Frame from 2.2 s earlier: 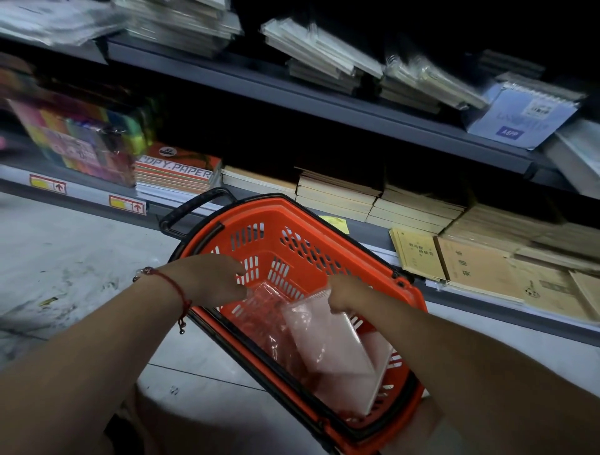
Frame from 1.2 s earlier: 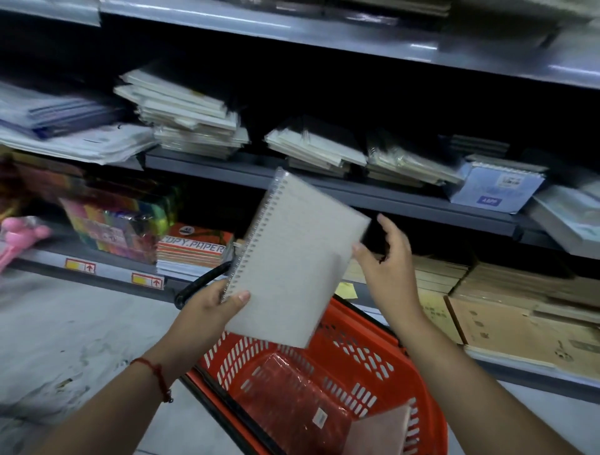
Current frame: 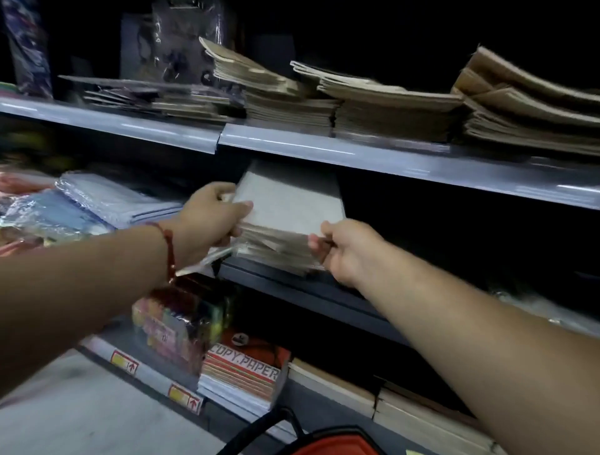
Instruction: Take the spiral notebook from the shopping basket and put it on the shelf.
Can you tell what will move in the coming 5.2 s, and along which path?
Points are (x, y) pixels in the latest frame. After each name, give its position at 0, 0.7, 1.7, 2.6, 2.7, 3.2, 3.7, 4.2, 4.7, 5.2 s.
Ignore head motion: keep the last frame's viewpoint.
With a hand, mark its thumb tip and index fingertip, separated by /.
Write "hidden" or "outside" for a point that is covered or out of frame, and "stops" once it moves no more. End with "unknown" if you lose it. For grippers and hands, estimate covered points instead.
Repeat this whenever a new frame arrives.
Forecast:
white spiral notebook in plastic wrap: (289, 199) (278, 209) hidden hidden hidden hidden (271, 206) stops
white spiral notebook in plastic wrap: hidden hidden hidden outside outside outside outside outside outside (341, 325)
left hand: (250, 202)/(238, 188) (262, 212)/(249, 182) outside outside outside outside outside outside outside (282, 381)/(288, 370)
right hand: (321, 231)/(317, 228) (302, 223)/(321, 218) outside outside outside outside outside outside outside (385, 361)/(378, 343)

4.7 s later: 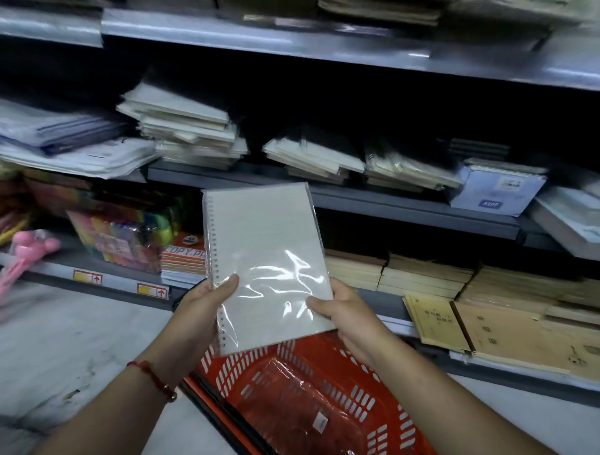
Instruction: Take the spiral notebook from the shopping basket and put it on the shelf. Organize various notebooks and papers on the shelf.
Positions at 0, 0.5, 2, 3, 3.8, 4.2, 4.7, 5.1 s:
white spiral notebook in plastic wrap: (268, 266) (221, 165) (180, 95) hidden hidden hidden hidden hidden
left hand: (238, 279)/(246, 277) (192, 210)/(196, 205) (159, 126)/(155, 109) unknown
right hand: (307, 303)/(304, 287) (265, 193)/(261, 184) (228, 153)/(227, 138) unknown

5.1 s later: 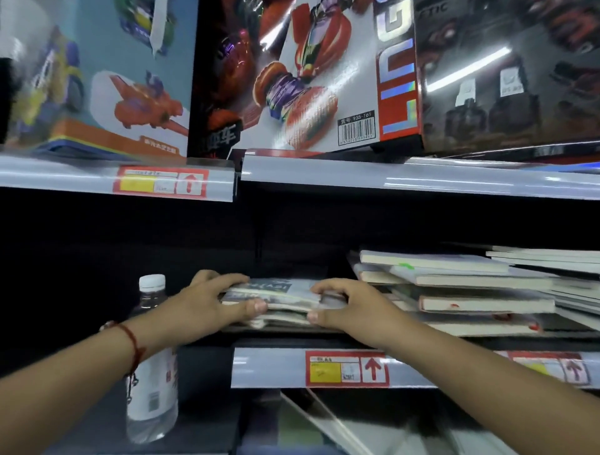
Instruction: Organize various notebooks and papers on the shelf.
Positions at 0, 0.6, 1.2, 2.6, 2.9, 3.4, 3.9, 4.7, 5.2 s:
left hand: (262, 304)/(255, 278) (251, 299)/(230, 273) (264, 288)/(231, 273) (263, 313)/(245, 284) (259, 320)/(255, 289) (256, 328)/(252, 293) (239, 282)/(246, 291) (241, 298)/(237, 284) (209, 260)/(252, 282)
right hand: (306, 312)/(308, 288) (301, 318)/(313, 287) (310, 307)/(320, 282) (321, 315)/(326, 288) (318, 320)/(319, 300) (330, 322)/(332, 287) (325, 284)/(325, 305) (333, 298)/(336, 316) (326, 258)/(342, 277)

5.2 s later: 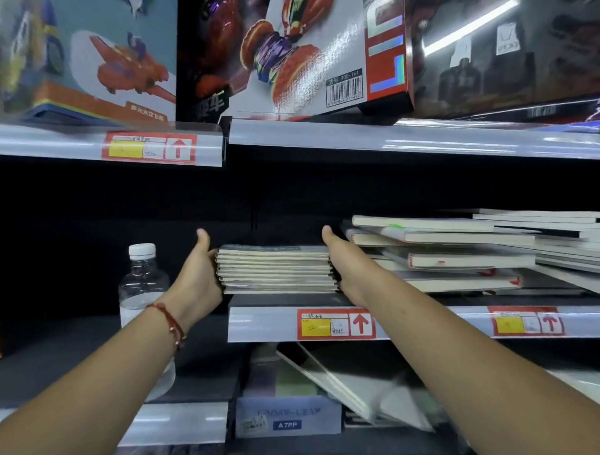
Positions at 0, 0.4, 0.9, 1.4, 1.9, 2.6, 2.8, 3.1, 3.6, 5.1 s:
stack of thin grey-covered notebooks: (276, 270) (276, 268) (285, 269) (272, 269) (311, 268) stops
stack of thick notebooks with ribbon bookmarks: (439, 253) (439, 253) (439, 253) (439, 253) (439, 253) (429, 257) (424, 255) (415, 256) (413, 256) (393, 257)
left hand: (203, 227)/(246, 248) (226, 227)/(259, 252) (238, 232)/(251, 241) (275, 277)/(251, 244) (312, 266)/(301, 199) (475, 238)/(431, 235) (463, 237)/(417, 216) (430, 236)/(406, 214) (436, 261)/(374, 212) (387, 247)/(374, 213)
right hand: (317, 222)/(334, 242) (331, 235)/(329, 253) (327, 238)/(325, 255) (313, 278)/(309, 237) (383, 261)/(361, 235) (515, 242)/(491, 226) (500, 243)/(489, 217) (484, 233)/(480, 217) (477, 256)/(475, 217) (434, 257)/(450, 212)

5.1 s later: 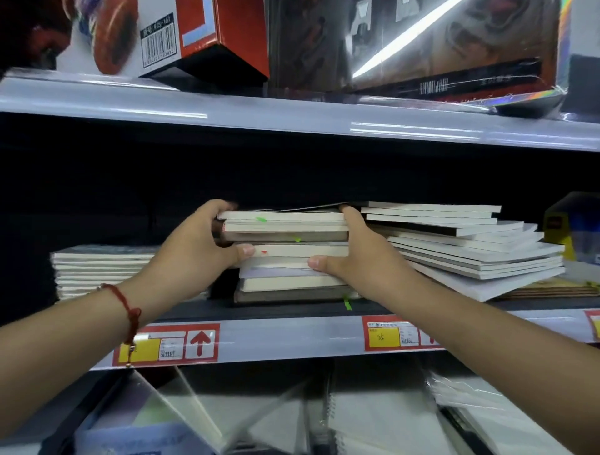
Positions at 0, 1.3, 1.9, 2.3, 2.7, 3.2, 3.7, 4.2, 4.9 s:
left hand: (254, 247)/(243, 206) (268, 279)/(236, 202) (254, 300)/(257, 193) (235, 302)/(258, 201) (251, 302)/(253, 208) (252, 272)/(224, 233) (260, 262)/(233, 232) (244, 236)/(216, 196) (214, 243)/(220, 234)
right hand: (309, 258)/(339, 205) (336, 271)/(353, 228) (342, 296)/(350, 271) (330, 294)/(349, 262) (318, 285)/(340, 265) (332, 271)/(338, 268) (343, 268)/(353, 258) (326, 257)/(331, 254) (346, 258)/(341, 236)

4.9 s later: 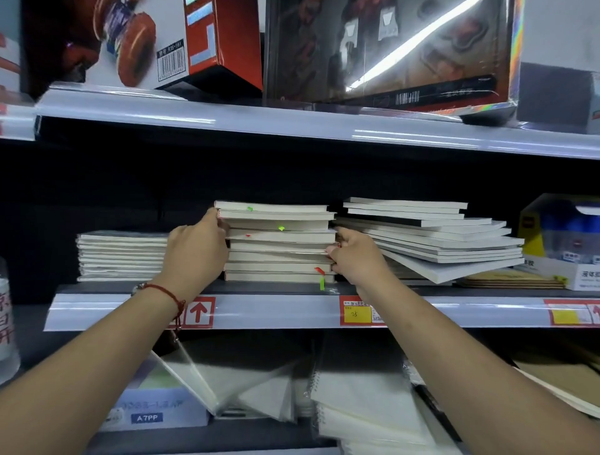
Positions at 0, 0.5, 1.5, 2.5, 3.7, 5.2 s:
left hand: (214, 231)/(219, 223) (225, 189)/(219, 204) (224, 196)/(227, 210) (267, 240)/(230, 219) (244, 242)/(235, 225) (220, 200)/(230, 207)
right hand: (330, 248)/(327, 229) (328, 204)/(338, 217) (313, 208)/(333, 221) (329, 240)/(329, 225) (331, 253)/(328, 224) (318, 221)/(338, 215)

